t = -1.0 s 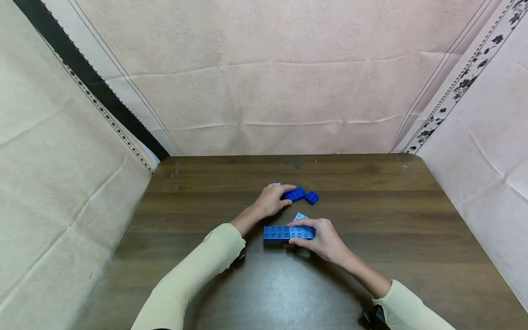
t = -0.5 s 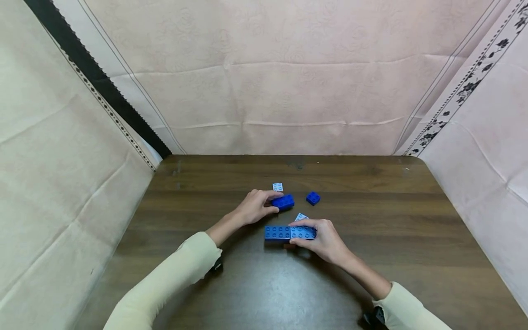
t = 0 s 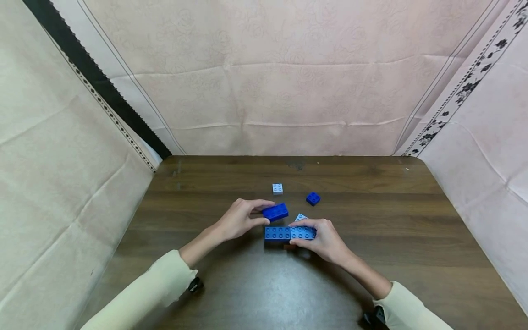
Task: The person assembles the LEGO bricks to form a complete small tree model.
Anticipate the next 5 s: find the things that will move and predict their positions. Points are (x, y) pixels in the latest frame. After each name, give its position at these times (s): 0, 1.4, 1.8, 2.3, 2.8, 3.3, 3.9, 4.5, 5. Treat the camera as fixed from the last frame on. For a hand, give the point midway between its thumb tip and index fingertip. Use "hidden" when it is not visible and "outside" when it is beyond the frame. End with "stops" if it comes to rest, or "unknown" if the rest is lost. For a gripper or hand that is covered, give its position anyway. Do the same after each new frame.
long dark blue LEGO brick: (276, 213) (283, 231) stops
left hand: (271, 213) (280, 231) stops

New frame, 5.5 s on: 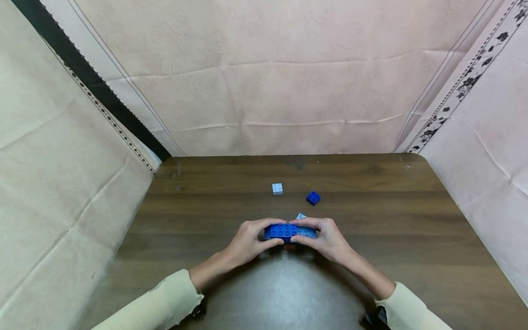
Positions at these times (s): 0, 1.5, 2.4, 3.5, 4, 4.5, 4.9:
small dark blue LEGO brick: (314, 198) (314, 198) (311, 201) (309, 218) (304, 231) stops
right hand: (289, 232) (312, 194) (310, 198) (307, 219) (303, 230) stops

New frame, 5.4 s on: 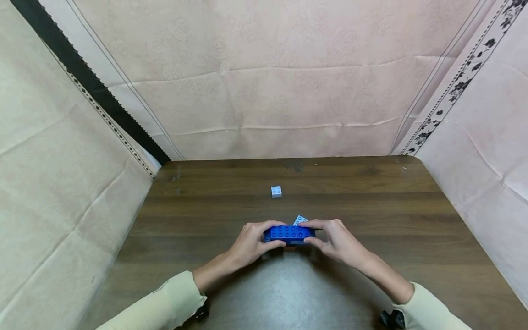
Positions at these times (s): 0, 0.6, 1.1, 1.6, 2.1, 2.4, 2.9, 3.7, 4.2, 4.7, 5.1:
long light blue LEGO brick: (299, 221) (299, 221) (299, 221) (299, 221) (299, 221) (299, 221) (301, 222) (297, 221) (299, 213) (292, 223) (291, 229)
right hand: (299, 232) (299, 233) (297, 234) (298, 235) (309, 229) (309, 226) (300, 222) (300, 218) (301, 214) (296, 223) (294, 229)

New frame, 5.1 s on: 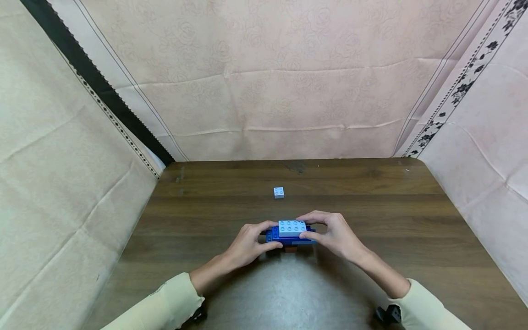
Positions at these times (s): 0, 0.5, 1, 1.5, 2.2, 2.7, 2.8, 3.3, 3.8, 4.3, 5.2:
left hand: (280, 235) (280, 235) (280, 236) (285, 229) (283, 228) (284, 229) (283, 229) (285, 231) (287, 229) (275, 190) (277, 190)

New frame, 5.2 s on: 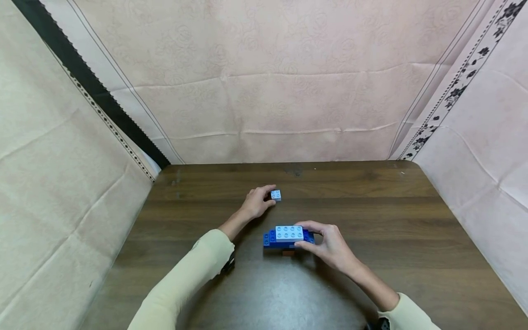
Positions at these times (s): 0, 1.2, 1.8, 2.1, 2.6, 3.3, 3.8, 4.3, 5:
small light blue LEGO brick: (276, 195) (281, 208) (285, 224) (288, 228) stops
left hand: (274, 193) (279, 209) (283, 224) (286, 227) (286, 229) stops

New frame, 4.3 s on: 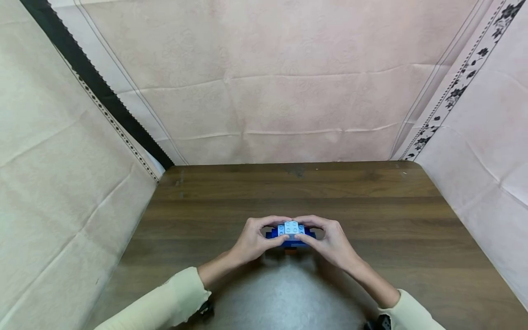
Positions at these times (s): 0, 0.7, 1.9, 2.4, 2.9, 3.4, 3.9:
LEGO tree base with brown trunk and blue bar: (290, 247) (290, 247) (290, 246) (290, 245) (291, 245) (291, 243) (291, 228)
long dark blue LEGO brick: (285, 243) (285, 243) (284, 242) (284, 242) (284, 242) (284, 237) (285, 220)
small dark blue LEGO brick: (308, 232) (308, 232) (307, 236) (307, 236) (307, 236) (306, 233) (305, 218)
long light blue LEGO brick: (291, 237) (291, 237) (291, 235) (291, 235) (291, 235) (291, 230) (291, 212)
small light blue LEGO brick: (291, 228) (291, 229) (291, 228) (291, 228) (291, 228) (291, 222) (291, 203)
left hand: (288, 229) (288, 230) (273, 237) (269, 239) (267, 238) (267, 235) (268, 223)
right hand: (293, 230) (291, 232) (302, 236) (310, 240) (311, 240) (310, 237) (311, 224)

